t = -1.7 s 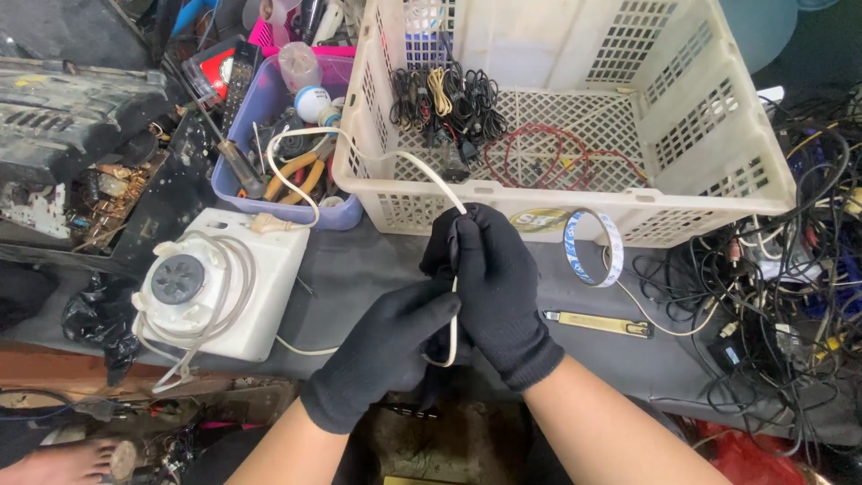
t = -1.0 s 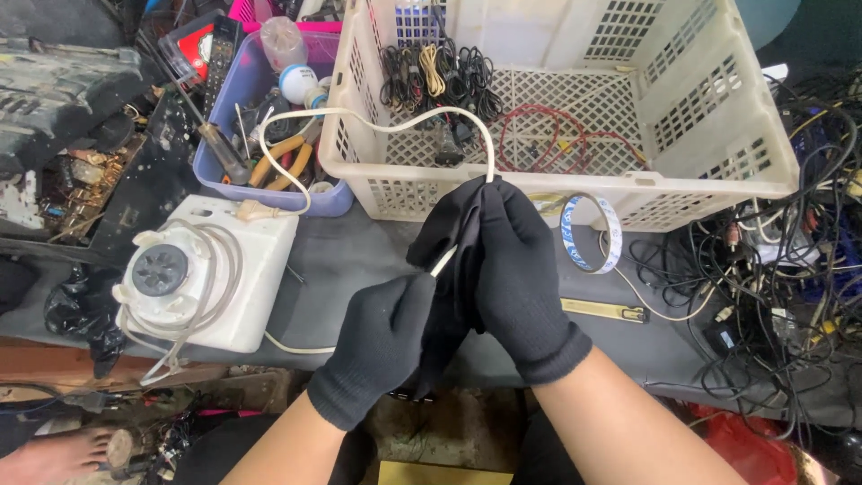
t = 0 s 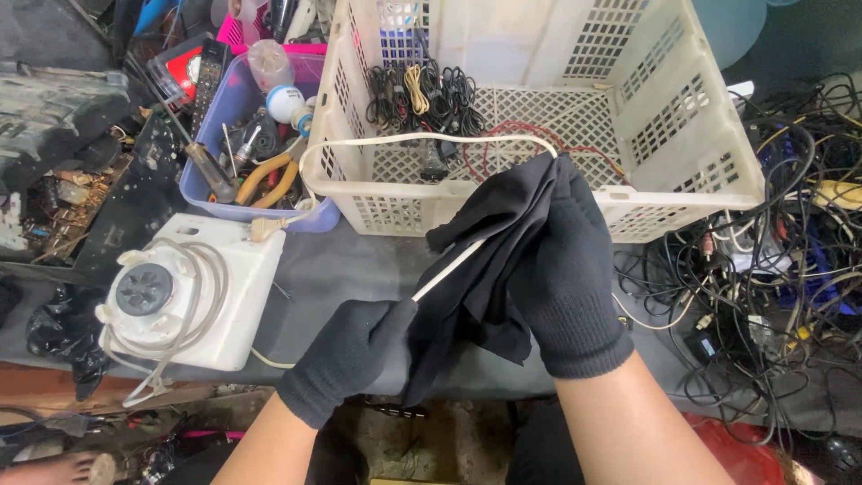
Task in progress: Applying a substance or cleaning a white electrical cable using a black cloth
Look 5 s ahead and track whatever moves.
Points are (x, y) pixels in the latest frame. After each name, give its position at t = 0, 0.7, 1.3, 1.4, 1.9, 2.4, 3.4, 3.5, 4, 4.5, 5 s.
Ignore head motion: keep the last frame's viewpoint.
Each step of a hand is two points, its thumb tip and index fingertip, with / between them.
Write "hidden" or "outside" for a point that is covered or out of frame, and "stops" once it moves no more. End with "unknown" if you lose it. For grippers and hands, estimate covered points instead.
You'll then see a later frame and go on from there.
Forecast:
white power cable with plug: (448, 269) (407, 274) (435, 215) (449, 208) (458, 205) (481, 188) (455, 280) (453, 277) (453, 256) (459, 249) (462, 250)
black cloth: (478, 269) (418, 293) (415, 296) (426, 289) (430, 286) (446, 280) (470, 265) (467, 264) (449, 276) (461, 278) (459, 286)
left hand: (409, 304)/(379, 345) (397, 287)/(395, 280) (425, 304)/(410, 339) (424, 307)/(408, 342) (420, 305)/(403, 343) (428, 313)/(421, 339) (424, 322)/(398, 355) (417, 311)/(393, 348) (406, 290)/(394, 329) (418, 281)/(398, 323) (425, 282)/(410, 323)
right hand: (560, 173)/(534, 178) (433, 213)/(408, 244) (438, 221)/(420, 239) (449, 216)/(433, 222) (462, 216)/(444, 237) (481, 211)/(467, 226) (524, 170)/(487, 192) (526, 164)/(475, 189) (497, 196)/(432, 225) (521, 211)/(460, 207) (497, 217)/(456, 237)

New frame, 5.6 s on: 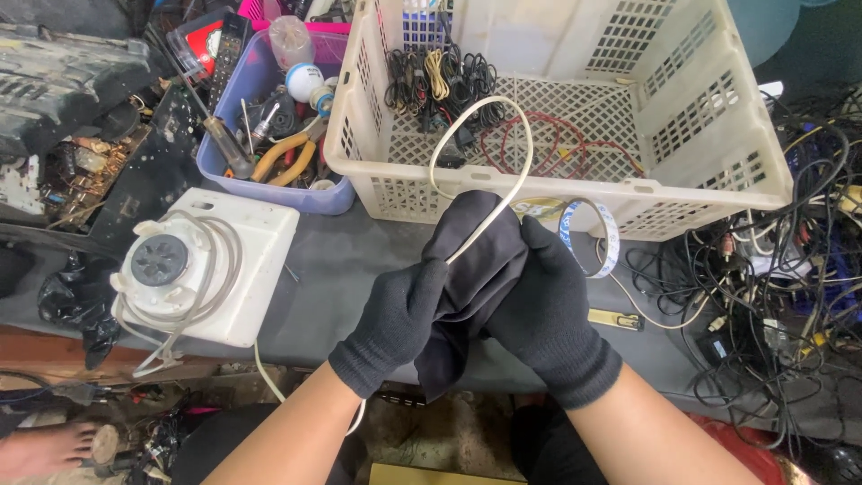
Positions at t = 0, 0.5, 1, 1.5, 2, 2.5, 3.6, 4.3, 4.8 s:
white power cable with plug: (474, 236) (480, 242) (492, 221) (487, 228) (535, 213) (553, 209) (416, 254) (413, 250) (407, 257)
black cloth: (471, 276) (468, 285) (467, 282) (465, 285) (490, 280) (504, 283) (429, 319) (431, 311) (433, 307)
left hand: (441, 264)/(433, 308) (451, 271)/(441, 307) (460, 290)/(442, 315) (467, 289)/(443, 325) (479, 289)/(444, 329) (486, 293)/(449, 337) (377, 207)/(412, 231) (356, 217)/(391, 229) (363, 226)/(400, 244)
right hand: (512, 218)/(475, 210) (518, 237)/(495, 228) (506, 253)/(484, 251) (498, 250)/(480, 268) (478, 288)/(521, 247) (552, 246)/(543, 244) (437, 258)/(442, 288) (445, 265)/(458, 290) (434, 270)/(436, 287)

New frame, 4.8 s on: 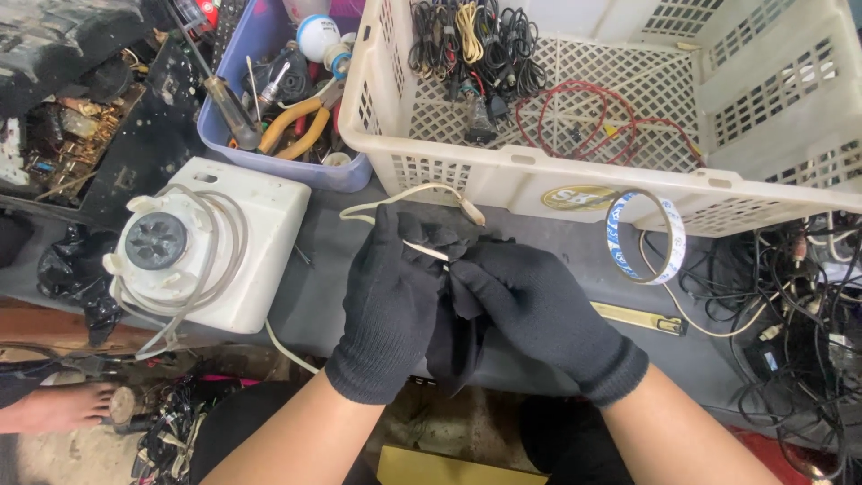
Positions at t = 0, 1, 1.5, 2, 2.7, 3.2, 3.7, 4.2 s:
white power cable with plug: (431, 252) (439, 256) (432, 269) (429, 255) (463, 236) (431, 243) (473, 243) (416, 220)
left hand: (381, 213)/(424, 238) (395, 221)/(453, 227) (365, 208)/(396, 240) (337, 195)/(357, 215) (425, 205)/(449, 203) (465, 234)/(423, 292) (476, 204)/(477, 223) (436, 203)/(455, 210)
right hand: (462, 269)/(462, 286) (460, 270)/(476, 293) (443, 273)/(463, 304) (471, 274)/(471, 293) (512, 238)/(497, 269) (480, 251)/(474, 246) (505, 224)/(494, 260) (499, 265)/(465, 243)

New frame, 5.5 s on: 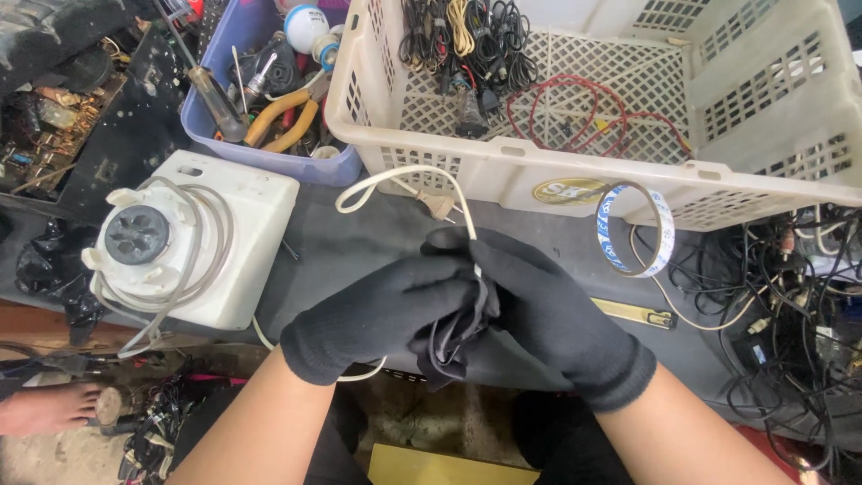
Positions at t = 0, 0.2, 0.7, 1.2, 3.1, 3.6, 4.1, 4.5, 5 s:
white power cable with plug: (470, 232) (496, 234) (474, 269) (492, 317) (423, 251) (424, 249) (453, 256) (443, 274) (440, 277)
black cloth: (455, 326) (454, 328) (390, 287) (364, 284) (399, 281) (391, 265) (442, 276) (426, 280) (424, 281)
left hand: (456, 299)/(473, 285) (464, 296)/(474, 309) (310, 200)/(339, 191) (308, 175)/(372, 210) (383, 201)/(398, 190) (363, 218)/(352, 167) (431, 223)/(461, 235) (411, 219)/(440, 229) (389, 208)/(415, 214)
right hand: (478, 245)/(434, 244) (493, 247)/(453, 253) (557, 248)/(505, 262) (538, 234)/(498, 223) (440, 274)/(431, 268) (459, 286)/(459, 291) (434, 319)/(442, 296) (458, 298)/(438, 296) (471, 320)/(461, 313)

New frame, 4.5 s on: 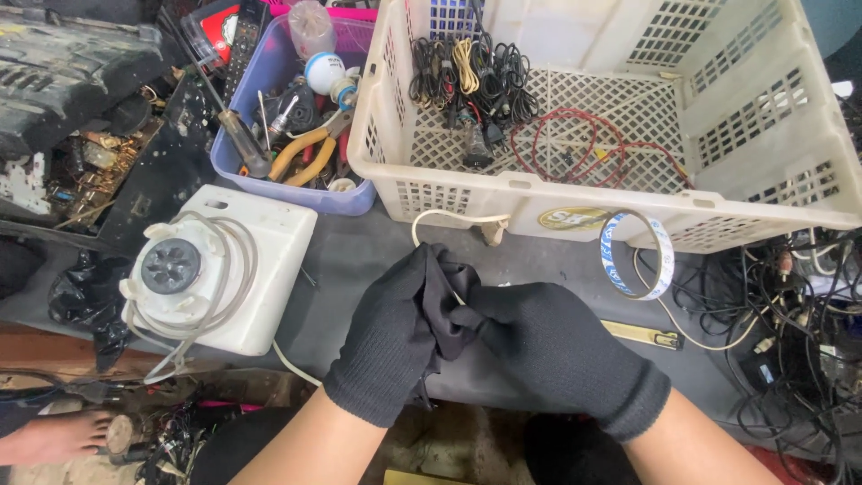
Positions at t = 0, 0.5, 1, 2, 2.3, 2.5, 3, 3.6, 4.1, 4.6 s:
white power cable with plug: (458, 299) (455, 301) (457, 264) (485, 248) (477, 262) (470, 278) (450, 296) (416, 336) (429, 359) (426, 337)
black cloth: (442, 304) (439, 305) (438, 297) (444, 282) (457, 295) (454, 294) (433, 299) (414, 328) (422, 340) (413, 338)
left hand: (427, 248)/(454, 256) (406, 237)/(430, 242) (408, 221)/(436, 217) (463, 250)/(485, 240) (465, 248)/(480, 246) (471, 246)/(471, 243) (414, 245)/(444, 264) (374, 285)/(403, 294) (421, 309)/(423, 343) (385, 278)/(404, 315)
right hand: (473, 322)/(453, 320) (485, 343)/(475, 336) (470, 275)/(460, 288) (488, 252)/(490, 261) (479, 267)/(486, 276) (477, 276)/(477, 284) (475, 331)/(492, 340) (456, 375)/(452, 375) (467, 388)/(440, 375) (464, 367)/(447, 360)

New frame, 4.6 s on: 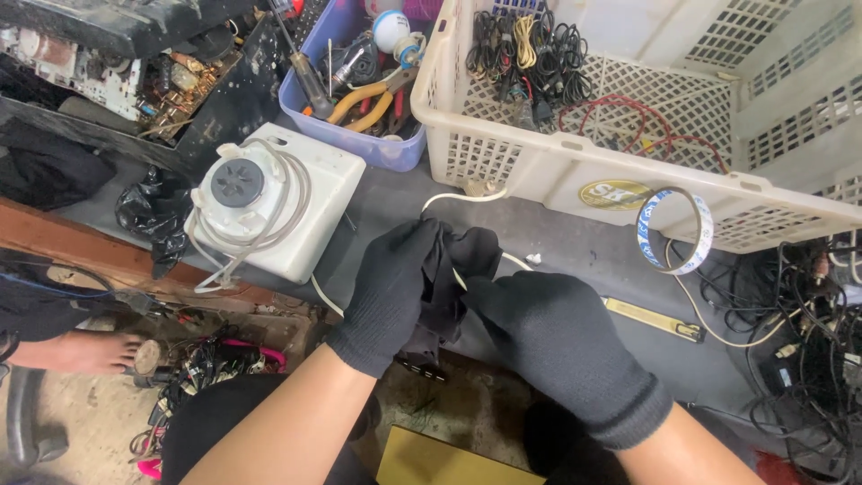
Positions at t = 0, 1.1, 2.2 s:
white power cable with plug: (459, 280) (460, 245) (486, 237)
black cloth: (447, 280) (410, 257) (454, 265)
left hand: (428, 221)/(441, 258) (366, 169)/(380, 164) (424, 180)/(440, 178)
right hand: (491, 313)/(477, 304) (508, 277)/(499, 274) (495, 239)/(487, 256)

